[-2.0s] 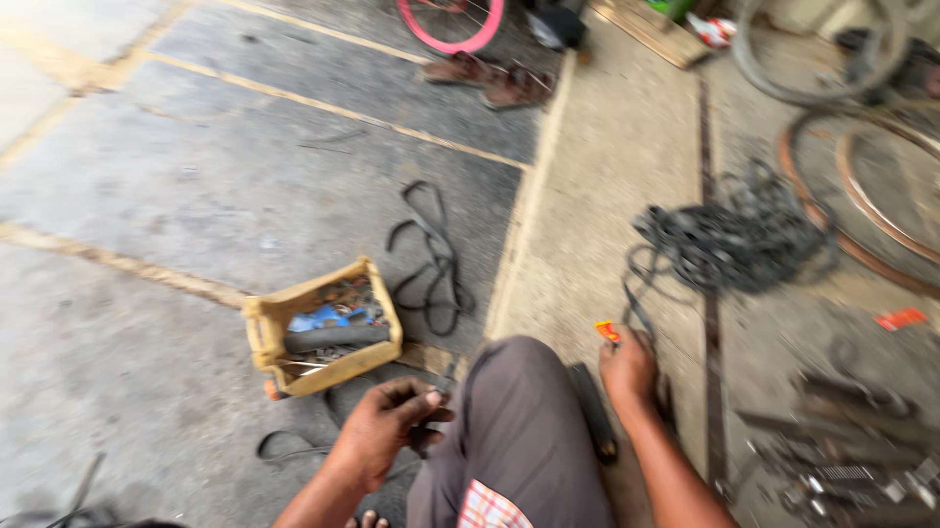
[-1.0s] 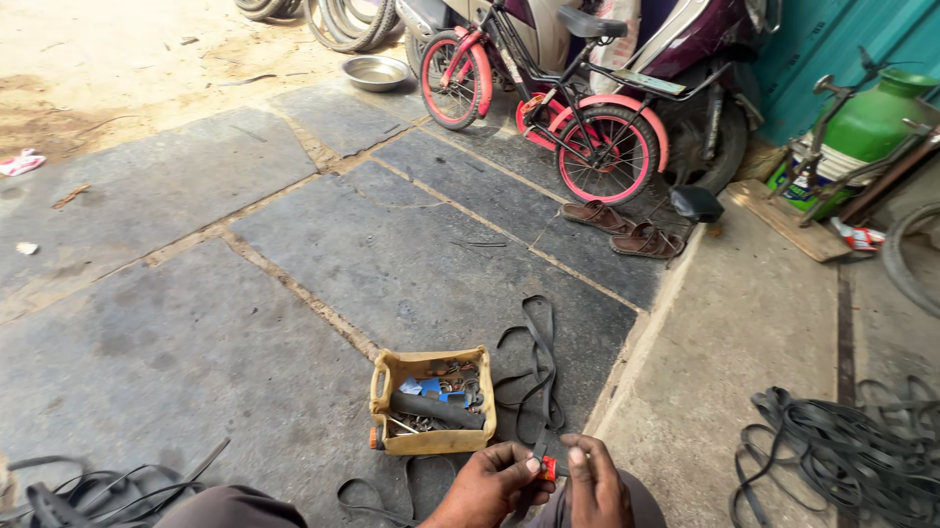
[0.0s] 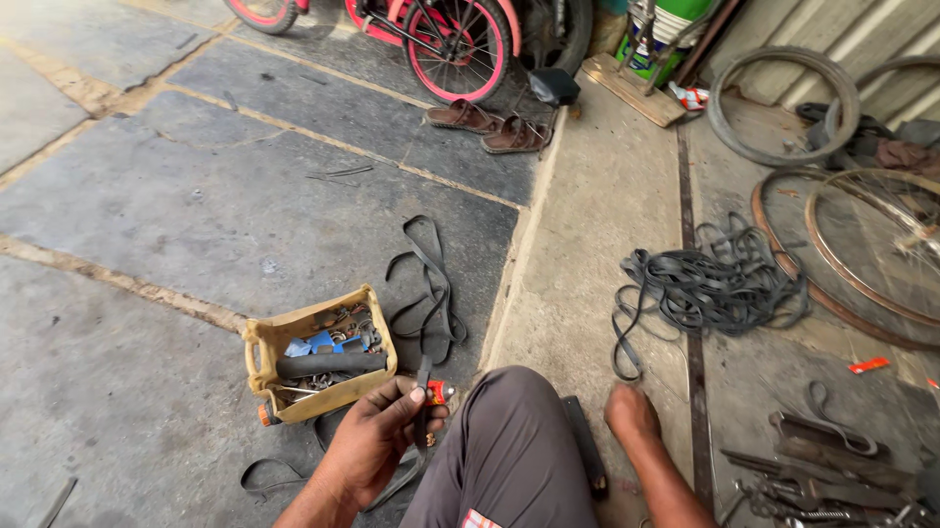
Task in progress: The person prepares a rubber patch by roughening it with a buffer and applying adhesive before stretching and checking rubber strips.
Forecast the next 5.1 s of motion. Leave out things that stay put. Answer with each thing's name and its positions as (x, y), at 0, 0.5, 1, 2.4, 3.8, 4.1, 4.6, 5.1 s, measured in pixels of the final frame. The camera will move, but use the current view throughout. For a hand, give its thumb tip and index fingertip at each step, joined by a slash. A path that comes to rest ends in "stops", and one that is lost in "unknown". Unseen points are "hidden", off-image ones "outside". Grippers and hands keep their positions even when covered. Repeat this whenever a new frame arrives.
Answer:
small red and yellow glue tube: (436, 392) (429, 402) (454, 340) (422, 366) (574, 361) (615, 422) (611, 420) (604, 417)
long black rubber strip: (311, 472) (289, 480) (284, 479) (286, 479) (291, 480) (382, 489) (317, 464) (358, 468)
dark rectangular buffing block: (585, 443) (585, 443) (585, 443) (585, 443) (585, 443) (585, 443) (573, 386) (514, 445)
tiny black tube cap: (509, 397) (582, 400) stops
left hand: (415, 389)/(426, 395) (414, 399)/(417, 410) (405, 385)/(411, 394) (411, 393)/(420, 388) (409, 400)/(415, 393) (412, 396)/(414, 396) (432, 420)/(434, 420) (493, 448)/(486, 441)
right hand: (615, 393)/(611, 390) (431, 418)/(434, 375) (457, 352)/(458, 334) (426, 364)/(440, 345) (573, 359)/(580, 347) (619, 421)/(617, 402) (562, 415)/(590, 390) (515, 477)/(538, 428)

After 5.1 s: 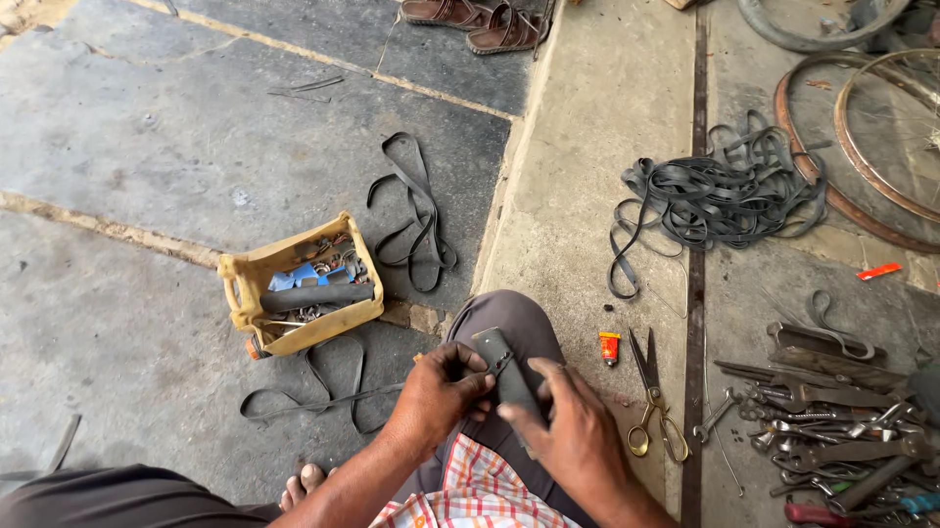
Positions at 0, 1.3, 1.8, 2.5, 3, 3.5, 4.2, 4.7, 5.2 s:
dark rectangular buffing block: (510, 378) (518, 395) (517, 395) (517, 396) (515, 397) (516, 394) stops
left hand: (489, 378)/(482, 371) (494, 379)/(497, 361) (494, 379)/(496, 360) (494, 381)/(495, 361) (492, 381)/(492, 360) (487, 385)/(492, 357) stops
right hand: (512, 407)/(537, 359) (538, 382)/(508, 364) (542, 384)/(506, 368) (540, 378)/(504, 368) (538, 378)/(503, 370) (543, 377)/(511, 364) (541, 378)/(512, 367) (542, 377)/(512, 364) (520, 407)/(537, 329)

